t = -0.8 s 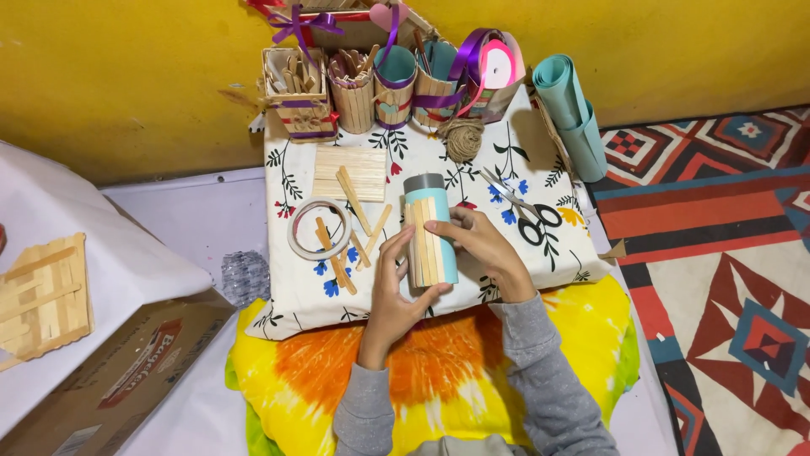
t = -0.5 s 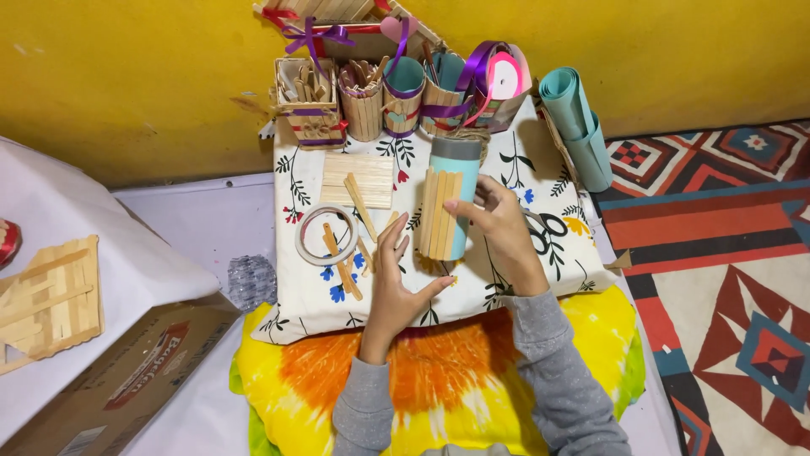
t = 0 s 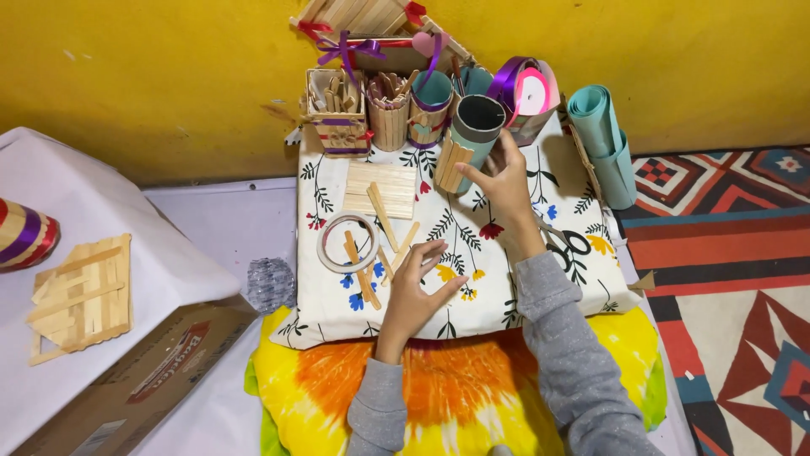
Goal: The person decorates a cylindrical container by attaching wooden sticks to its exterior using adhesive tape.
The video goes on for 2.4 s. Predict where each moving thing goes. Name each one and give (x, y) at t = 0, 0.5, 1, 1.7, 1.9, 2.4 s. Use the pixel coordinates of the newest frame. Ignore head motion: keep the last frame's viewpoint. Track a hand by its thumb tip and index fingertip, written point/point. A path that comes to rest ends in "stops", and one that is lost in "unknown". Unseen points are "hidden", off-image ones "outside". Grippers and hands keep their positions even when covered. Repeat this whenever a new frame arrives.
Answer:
left hand: (470, 281)/(443, 243) (466, 278)/(451, 254) (463, 275)/(451, 255) (455, 281)/(450, 273) (441, 285)/(438, 283) (360, 269)/(345, 265)
right hand: (452, 167)/(479, 124) (449, 175)/(474, 131) (441, 176)/(465, 135) (443, 184)/(488, 133) (461, 184)/(498, 160) (391, 263)/(385, 245)

